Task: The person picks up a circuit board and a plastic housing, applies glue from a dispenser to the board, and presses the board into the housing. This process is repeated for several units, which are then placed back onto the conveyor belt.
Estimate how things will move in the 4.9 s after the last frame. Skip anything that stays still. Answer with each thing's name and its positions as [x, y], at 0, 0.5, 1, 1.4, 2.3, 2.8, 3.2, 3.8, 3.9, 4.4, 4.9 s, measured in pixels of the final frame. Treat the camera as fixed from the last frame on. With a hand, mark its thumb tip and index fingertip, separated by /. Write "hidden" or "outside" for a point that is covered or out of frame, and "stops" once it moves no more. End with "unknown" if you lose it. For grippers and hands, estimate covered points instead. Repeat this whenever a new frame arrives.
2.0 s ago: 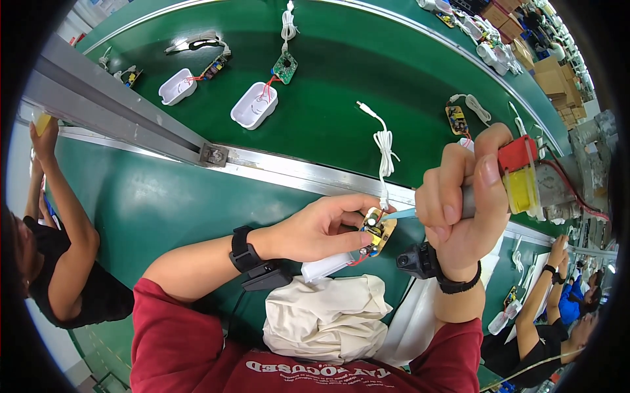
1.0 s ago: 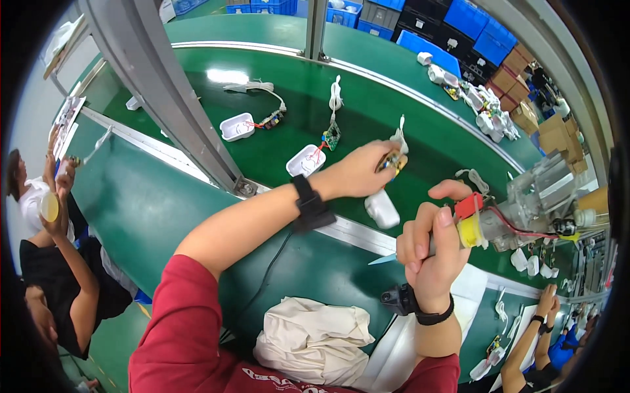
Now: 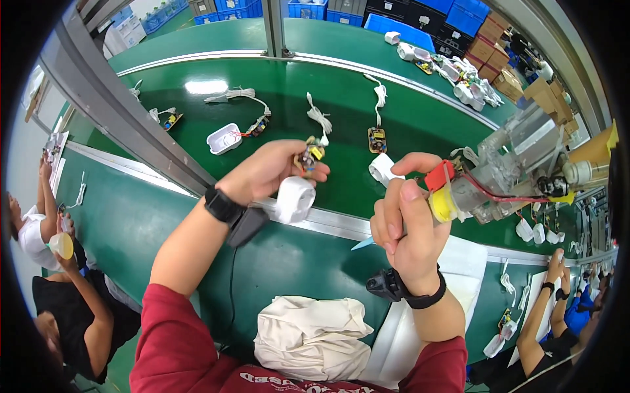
glue dispenser with blue nozzle: [447, 202] [460, 194] [449, 208] [448, 208] [463, 198] [457, 196] [459, 195] [434, 195] [431, 193] [438, 183] [437, 183]
circuit board with white housing and cable: [311, 156] [346, 239] [353, 248] [351, 249] [359, 244] [352, 242] [338, 245] [364, 136] stops
circuit board with white housing and cable: [258, 126] [258, 126] [258, 126] [258, 126] [258, 126] [258, 126] [258, 126] [258, 126] [322, 131] [322, 206] [331, 230]
left hand: [308, 147]/[320, 156] [346, 245]/[357, 233] [355, 260]/[365, 245] [354, 262]/[365, 245] [365, 259]/[372, 243] [359, 259]/[367, 243] [348, 256]/[360, 239] [365, 137]/[356, 109] [346, 139]/[337, 117] [326, 210]/[339, 211] [339, 248]/[351, 233]
right hand: [411, 181]/[399, 167] [430, 168]/[414, 156] [419, 183]/[415, 189] [411, 187]/[417, 196] [435, 176]/[432, 190] [426, 173]/[423, 183] [429, 169]/[412, 153] [396, 174]/[387, 161] [397, 171]/[385, 159] [406, 161]/[393, 148] [405, 156]/[395, 153]

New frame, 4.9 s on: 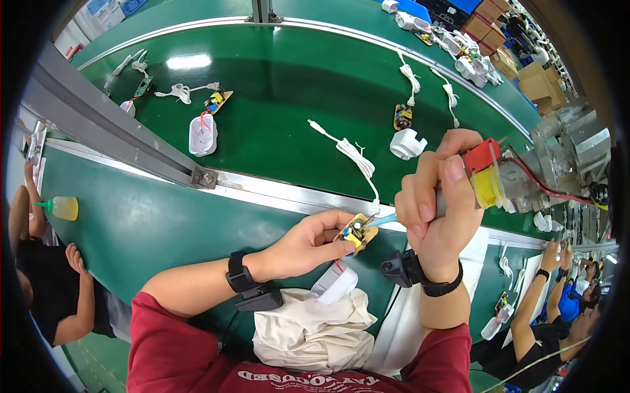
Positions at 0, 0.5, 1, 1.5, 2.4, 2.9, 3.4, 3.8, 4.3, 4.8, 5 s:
glue dispenser with blue nozzle: [489, 187] [479, 193] [480, 188] [478, 187] [491, 198] [486, 218] [494, 219] [493, 219] [488, 207] [480, 201] [478, 201]
circuit board with white housing and cable: [356, 233] [354, 233] [352, 234] [349, 238] [346, 248] [411, 158] stops
circuit board with white housing and cable: [218, 101] [218, 101] [218, 101] [218, 101] [218, 101] [218, 101] [313, 128] [309, 214] [352, 255] [340, 256] [322, 234]
right hand: [458, 153]/[440, 145] [444, 164]/[439, 173] [441, 156]/[440, 169] [437, 155]/[437, 167] [456, 167]/[430, 145] [447, 188]/[423, 161] [458, 192]/[435, 167] [462, 194]/[439, 174] [457, 180]/[436, 161] [450, 173]/[428, 157] [450, 173]/[427, 157]

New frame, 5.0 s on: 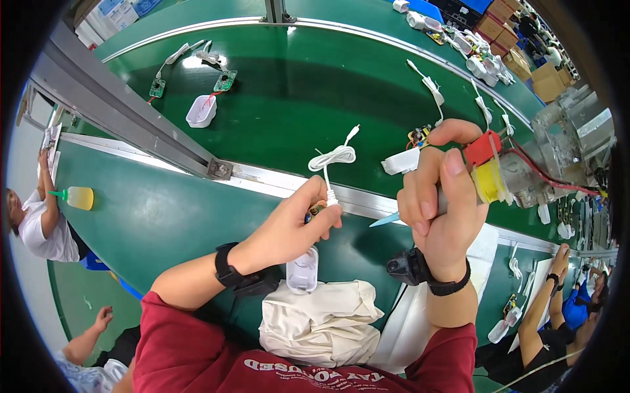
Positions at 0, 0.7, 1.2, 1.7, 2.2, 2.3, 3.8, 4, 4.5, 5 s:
glue dispenser with blue nozzle: [489, 182] [486, 176] [444, 184] [436, 186] [427, 189] [427, 188] [498, 233] [496, 234] [509, 205] [455, 177]
circuit board with white housing and cable: [317, 213] [346, 228] [336, 224] [323, 224] [324, 226] [325, 226] [383, 121] stops
circuit board with white housing and cable: [225, 81] [225, 81] [225, 81] [225, 81] [225, 81] [225, 81] [225, 81] [300, 93] [335, 233] [335, 220]
left hand: [339, 213]/[334, 206] [353, 238]/[360, 222] [348, 245]/[362, 219] [339, 247]/[355, 220] [340, 248]/[354, 221] [340, 248]/[354, 221] [351, 113]/[343, 93] [301, 108]/[290, 87] [331, 206]/[352, 200] [348, 240]/[362, 220]
right hand: [456, 149]/[432, 134] [444, 146]/[427, 130] [404, 160]/[405, 161] unknown

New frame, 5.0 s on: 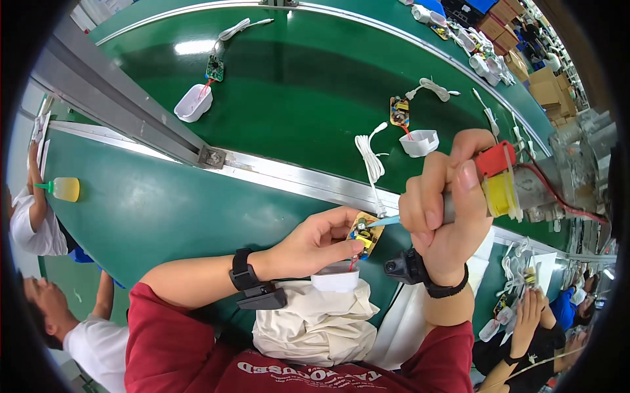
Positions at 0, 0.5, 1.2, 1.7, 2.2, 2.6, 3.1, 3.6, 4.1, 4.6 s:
glue dispenser with blue nozzle: [501, 195] [488, 200] [499, 193] [504, 190] [528, 204] [537, 226] [544, 229] [540, 224] [531, 197] [504, 191]
circuit board with white housing and cable: [364, 234] [360, 235] [363, 234] [367, 236] [369, 247] [421, 123] [429, 123] stops
circuit board with white housing and cable: [215, 69] [215, 69] [215, 69] [215, 69] [215, 69] [215, 69] [315, 69] [379, 187] [387, 245] [363, 232]
left hand: [359, 245]/[374, 223] [358, 247]/[374, 222] [360, 248]/[376, 222] [361, 249]/[377, 224] [366, 253]/[383, 231] [416, 145]/[424, 115] [298, 86]/[283, 63] [334, 153]/[334, 151] [373, 244]/[381, 220] [357, 243]/[371, 219]
right hand: [465, 159]/[450, 149] [453, 165]/[445, 176] [463, 157]/[456, 174] [468, 156]/[455, 150] [497, 166]/[469, 133] [517, 195]/[489, 156] [516, 202]/[503, 166] [520, 193]/[495, 161] [505, 162]/[483, 137] [464, 160]/[459, 157]

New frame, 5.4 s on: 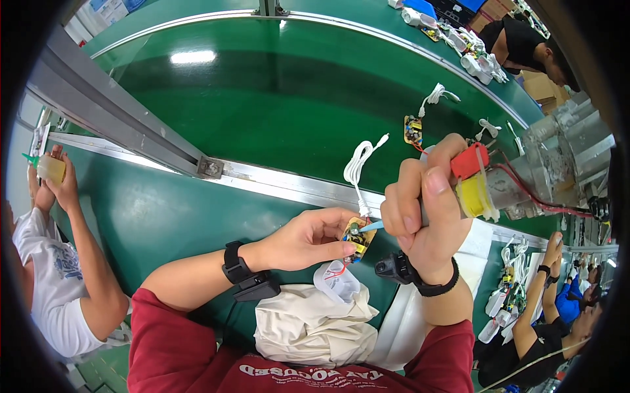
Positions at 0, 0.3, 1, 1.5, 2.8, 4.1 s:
glue dispenser with blue nozzle: [476, 196] [480, 195] [496, 190] [521, 197] [484, 288] [416, 280]
circuit board with white housing and cable: [357, 239] [358, 242] [362, 243] [376, 163] [372, 155] [372, 155]
left hand: [352, 248]/[369, 223] [353, 250]/[370, 225] [357, 251]/[374, 225] [379, 168]/[389, 141] [266, 262]/[274, 249] [228, 290]/[226, 280]
right hand: [436, 165]/[435, 176] [439, 165]/[439, 177] [462, 164]/[443, 138] [498, 170]/[469, 136] [446, 270]/[421, 250] [389, 249]/[363, 224]

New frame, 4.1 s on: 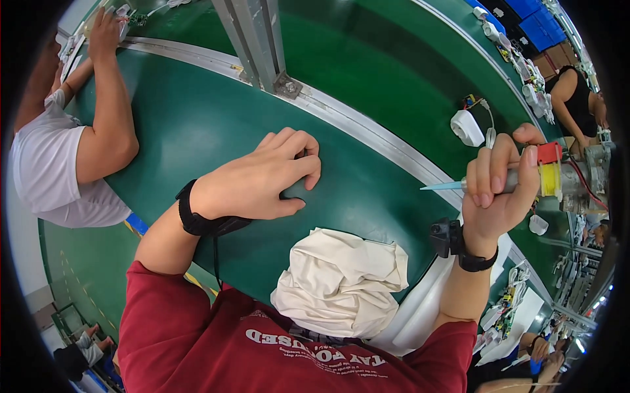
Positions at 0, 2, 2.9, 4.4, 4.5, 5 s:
glue dispenser with blue nozzle: [551, 179] [506, 165] [518, 164] [537, 163] stops
left hand: [294, 199]/[304, 183] [275, 193]/[278, 178] [280, 194]/[292, 173] [291, 191]/[304, 170] [291, 189]/[303, 172] [297, 191]/[304, 171]
right hand: [537, 150]/[517, 130] [499, 146]/[481, 126] [508, 145]/[489, 122] [526, 140]/[506, 117] stops

